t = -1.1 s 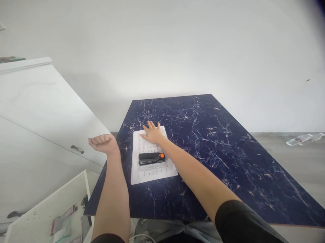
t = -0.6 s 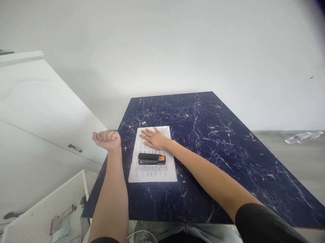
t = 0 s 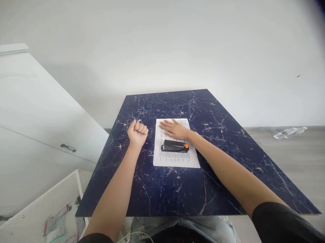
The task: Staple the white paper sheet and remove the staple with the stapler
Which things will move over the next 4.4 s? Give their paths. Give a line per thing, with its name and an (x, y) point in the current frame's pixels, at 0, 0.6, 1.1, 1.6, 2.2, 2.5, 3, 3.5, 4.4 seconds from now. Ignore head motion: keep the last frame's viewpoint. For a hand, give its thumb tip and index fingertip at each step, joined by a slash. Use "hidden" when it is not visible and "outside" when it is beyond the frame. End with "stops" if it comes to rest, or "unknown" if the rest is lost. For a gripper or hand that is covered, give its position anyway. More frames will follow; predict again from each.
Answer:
white printed paper sheet: (162, 147) (179, 143) stops
black stapler with orange button: (163, 153) (181, 149) (181, 149) (181, 149) (181, 149) (180, 149) (183, 139) (183, 136) (183, 144)
left hand: (135, 119)/(134, 132) (149, 128)/(150, 125) (152, 129)/(156, 128) (157, 123)/(170, 127) (154, 122)/(169, 129) (155, 122)/(170, 130) (163, 129)/(170, 133) (168, 135)/(172, 135) (178, 154)/(177, 141)

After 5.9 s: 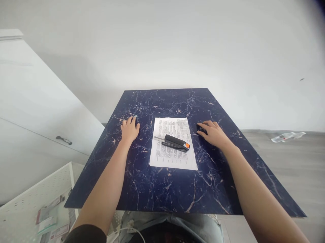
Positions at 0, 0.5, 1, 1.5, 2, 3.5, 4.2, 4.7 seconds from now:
small strip of staples: (136, 117) (136, 117) (138, 121) (154, 124) (160, 125) (157, 137) (158, 137) hidden
small strip of staples: (196, 125) (200, 120) stops
left hand: (138, 124)/(136, 118) (137, 124)/(133, 117) (138, 124)/(140, 121) (152, 123)/(156, 123) (158, 127)/(164, 125) (160, 141)/(163, 138) (160, 142)/(163, 138) (153, 144)/(165, 139)
right hand: (198, 130)/(197, 125) (201, 124)/(200, 125) (198, 126)/(196, 124) (191, 130)/(185, 131) (192, 133)/(181, 136) (187, 136)/(180, 137) (184, 135)/(179, 134) (180, 147)/(177, 142)

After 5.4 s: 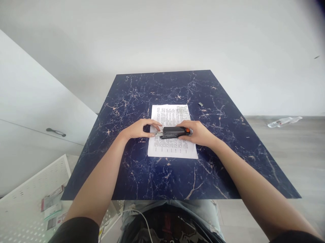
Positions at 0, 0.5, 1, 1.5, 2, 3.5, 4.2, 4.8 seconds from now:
white printed paper sheet: (172, 130) (172, 130) (172, 130) (172, 130) (172, 130) (172, 130) (164, 142) (164, 141)
black stapler with orange button: (176, 132) (176, 132) (175, 132) (175, 132) (176, 132) (174, 133) (164, 149) (164, 150)
left hand: (156, 135)/(163, 127) (158, 135)/(163, 126) (160, 135)/(165, 128) (160, 135)/(164, 128) (162, 134)/(165, 128) (163, 133)/(165, 127) (157, 118)/(160, 113) (159, 121)/(160, 114)
right hand: (180, 137)/(176, 130) (180, 137)/(175, 129) (180, 137)/(176, 128) (180, 137)/(175, 127) (180, 137)/(175, 127) (174, 136)/(171, 125) (161, 153)/(154, 143) (163, 150)/(152, 144)

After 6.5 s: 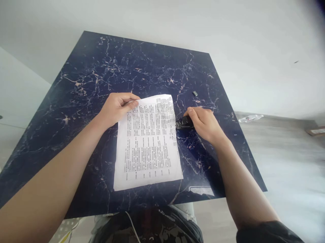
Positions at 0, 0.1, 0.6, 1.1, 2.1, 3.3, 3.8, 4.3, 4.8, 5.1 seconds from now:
black stapler with orange button: (187, 122) (185, 123) (181, 125) (173, 126) (170, 125) (168, 126) (168, 126) stops
right hand: (188, 108)/(185, 120) (187, 109)/(184, 120) (181, 110)/(180, 122) (178, 110)/(175, 122) (178, 110)/(176, 120) (176, 111)/(175, 121) (176, 111)/(175, 121) (175, 111)/(175, 121) (175, 111)/(174, 121) (171, 113)/(173, 122)

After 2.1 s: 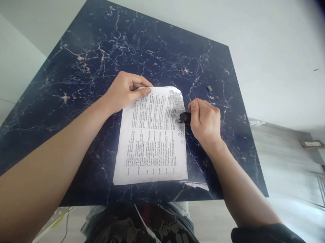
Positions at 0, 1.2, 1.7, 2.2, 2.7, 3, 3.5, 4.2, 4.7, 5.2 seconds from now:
white printed paper sheet: (152, 134) (151, 134) (151, 134) (151, 134) (151, 134) (151, 134) (152, 137) (152, 138) (155, 142) (156, 141)
black stapler with orange button: (188, 118) (187, 118) (187, 119) (186, 118) (185, 118) (182, 118) (190, 118) (206, 112) (209, 111) (211, 111)
left hand: (152, 93)/(155, 91) (152, 93)/(154, 90) (153, 93)/(154, 91) (153, 93)/(154, 91) (153, 93)/(153, 91) (152, 93)/(154, 90) (152, 93)/(153, 92) (152, 94)/(155, 90) (173, 116)/(178, 117) (174, 114)/(179, 104)
right hand: (195, 102)/(190, 114) (194, 103)/(188, 115) (193, 103)/(188, 115) (192, 103)/(188, 115) (192, 103)/(187, 115) (187, 106)/(184, 116) (194, 102)/(189, 114) (218, 96)/(210, 107) (218, 97)/(207, 107) (220, 95)/(211, 106)

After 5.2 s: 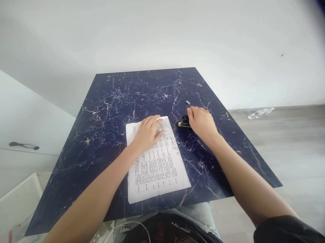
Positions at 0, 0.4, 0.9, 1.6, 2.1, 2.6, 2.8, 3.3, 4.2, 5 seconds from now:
white printed paper sheet: (155, 156) (152, 156) (144, 159) (139, 160) (139, 159) (140, 168) stops
left hand: (162, 132)/(164, 123) (153, 125)/(158, 120) (129, 117)/(134, 113) (118, 111)/(131, 127) (114, 111)/(125, 129) (127, 113)/(135, 135) (129, 114)/(138, 135) (130, 113)/(138, 135) (129, 112)/(138, 131) (127, 113)/(138, 130)
right hand: (189, 109)/(188, 117) (176, 120)/(173, 122) (153, 172)/(142, 143) (148, 189)/(133, 165) (150, 195)/(133, 169) (147, 157)/(138, 163) (149, 146)/(137, 152) (154, 140)/(141, 141) (146, 156)/(135, 156) (147, 158)/(135, 156)

